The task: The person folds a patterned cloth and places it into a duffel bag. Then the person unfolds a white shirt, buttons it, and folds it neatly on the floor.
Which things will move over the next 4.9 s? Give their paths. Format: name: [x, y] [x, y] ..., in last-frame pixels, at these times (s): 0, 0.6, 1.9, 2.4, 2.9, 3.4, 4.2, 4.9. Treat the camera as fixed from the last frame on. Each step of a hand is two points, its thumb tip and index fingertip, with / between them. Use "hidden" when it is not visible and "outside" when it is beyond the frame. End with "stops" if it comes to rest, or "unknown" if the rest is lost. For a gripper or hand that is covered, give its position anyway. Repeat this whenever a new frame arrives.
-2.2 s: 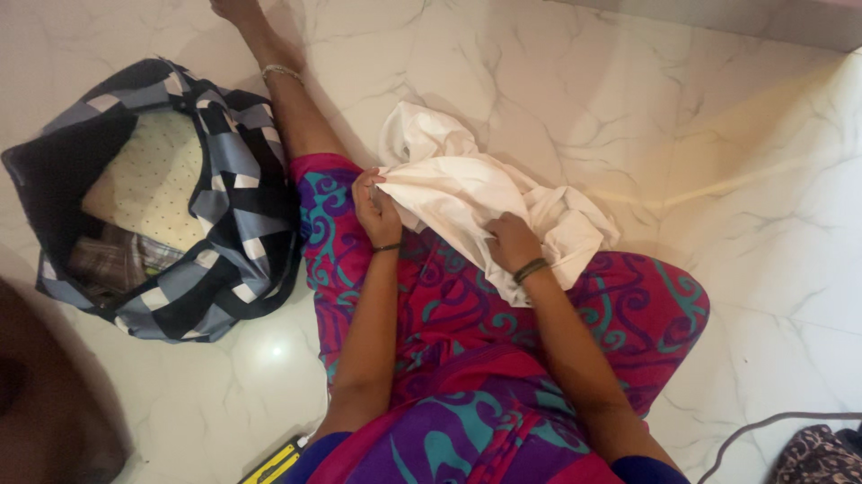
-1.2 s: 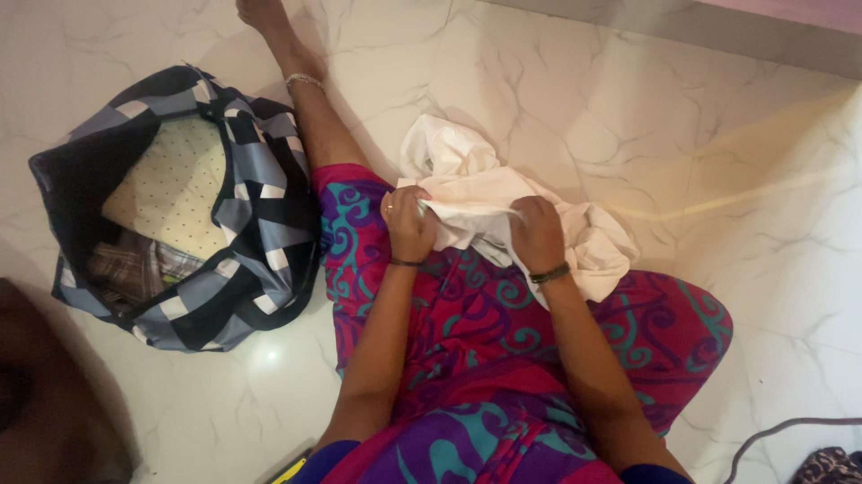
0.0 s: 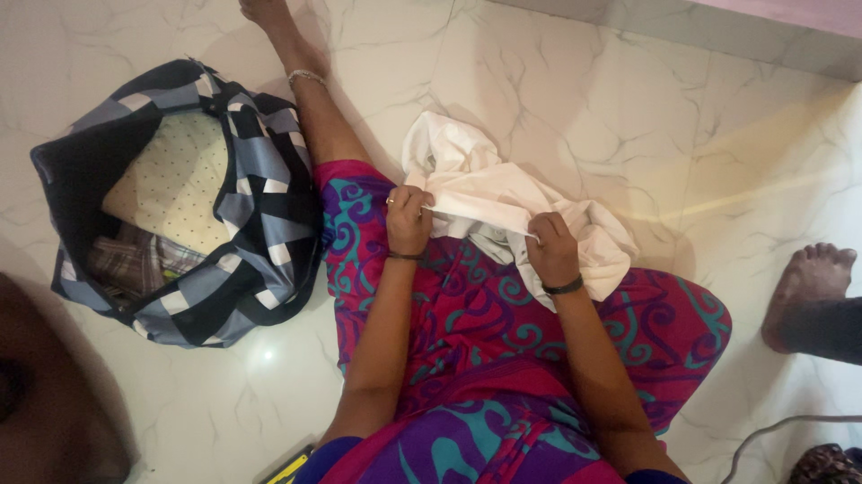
white shirt: [498, 203] [499, 203] [496, 203] [503, 204] [503, 202] [502, 207] [492, 217] [465, 214]
left hand: [423, 206]/[429, 201] [426, 206]/[429, 206] [430, 206]/[434, 195] [440, 208]/[442, 197] [446, 213]/[442, 178] [435, 211]/[438, 201] [460, 233]/[452, 197] [429, 230]/[432, 219]
right hand: [533, 234]/[533, 226] [507, 241]/[527, 220] [518, 245]/[529, 229] [539, 224]/[543, 218] [506, 236]/[505, 230] [555, 287]/[576, 225] [451, 357]/[426, 339] [586, 253]/[604, 220]

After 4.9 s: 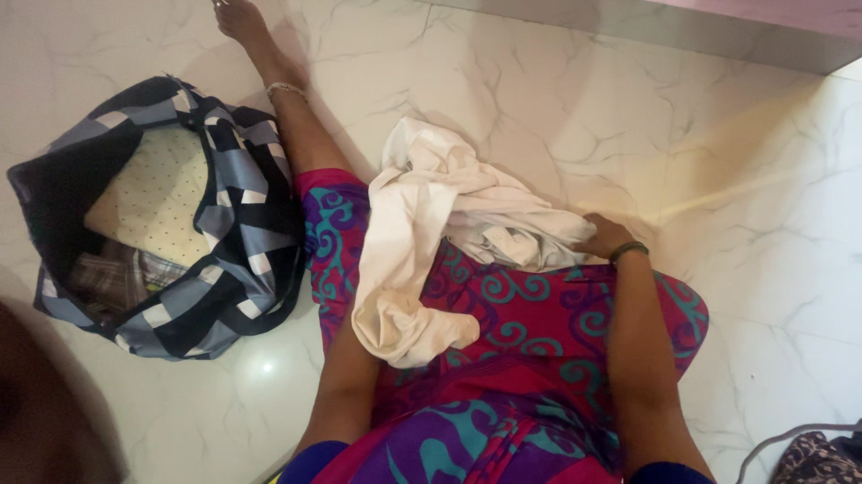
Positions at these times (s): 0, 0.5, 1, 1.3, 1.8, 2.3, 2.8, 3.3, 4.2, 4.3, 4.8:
white shirt: [451, 215] [451, 210] [453, 169] [481, 12] [504, 94] [504, 95] [497, 107] [497, 104] [504, 109] stops
left hand: [416, 233]/[418, 221] [425, 202]/[429, 197] [425, 156]/[433, 155] [404, 122]/[419, 120] [381, 154]/[411, 152] [376, 150]/[368, 120] [369, 185]/[346, 163] [371, 198]/[368, 182] [372, 226]/[356, 202] [391, 212]/[376, 190] [431, 197]/[426, 178]
right hand: [574, 249]/[590, 215] [512, 251]/[524, 226] [478, 178]/[486, 155] [638, 28]/[659, 21] [622, 192]/[629, 190] [641, 183]/[650, 179] [624, 182]/[624, 178] [648, 166]/[655, 167] [677, 197]/[673, 197] [678, 197]/[672, 195] [657, 195]/[658, 199]

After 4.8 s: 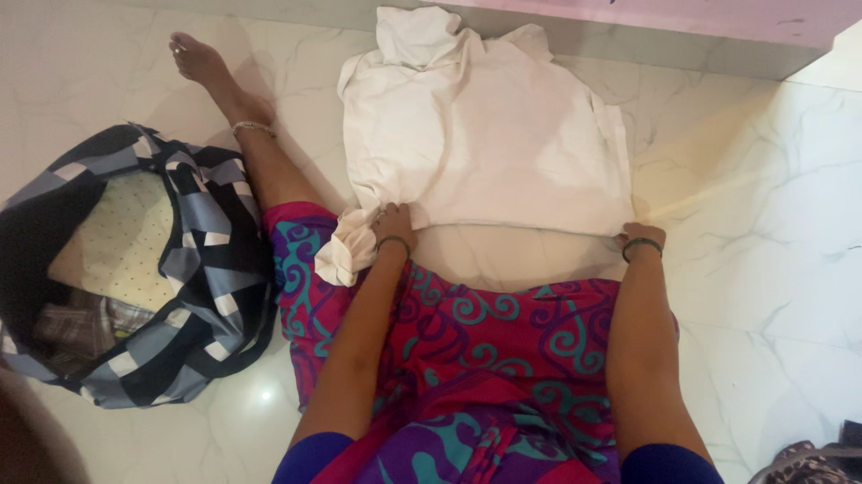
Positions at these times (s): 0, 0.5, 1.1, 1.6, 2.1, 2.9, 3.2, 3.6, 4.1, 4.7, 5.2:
white shirt: [475, 140] [476, 139] [420, 216] [460, 161] [403, 64] [457, 171] [464, 161] stops
left hand: [409, 229]/[402, 211] [372, 219]/[377, 208] [298, 239]/[289, 233] [307, 160]/[297, 157] [301, 145]/[290, 147] [346, 371]/[345, 344] [342, 222]/[342, 210] [355, 212]/[351, 199] [374, 191]/[357, 173] [403, 205]/[369, 181] [420, 211]/[391, 176]
right hand: [630, 216]/[631, 220] [657, 203]/[662, 195] [741, 263]/[732, 259] [719, 91]/[708, 101] [825, 78]/[829, 70] [644, 234]/[638, 236] [606, 236]/[615, 224] [583, 239]/[588, 225] [554, 221]/[560, 204] [492, 207]/[513, 185] [511, 199]/[534, 177]

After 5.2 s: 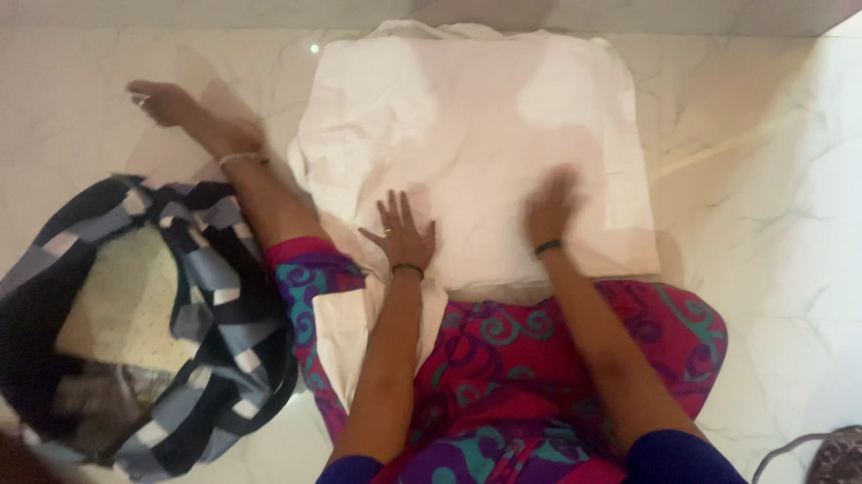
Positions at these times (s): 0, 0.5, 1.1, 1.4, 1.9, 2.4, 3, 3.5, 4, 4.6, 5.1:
left hand: [437, 223]/[402, 191] [467, 233]/[449, 192] [468, 235]/[450, 193] [468, 233]/[449, 192] [471, 232]/[452, 188] [434, 212]/[398, 187] [392, 184]/[361, 161] [418, 187]/[392, 156] [392, 188]/[368, 160] [461, 237]/[436, 189] [465, 217]/[454, 190]
right hand: [531, 198]/[554, 173] [531, 166]/[541, 136] [487, 189]/[487, 157] [578, 143]/[594, 114] [491, 189]/[502, 158] [547, 200]/[570, 178] [586, 198]/[619, 185] [590, 201]/[624, 191] [595, 198]/[628, 187] [595, 192]/[630, 181] [466, 227]/[467, 200]

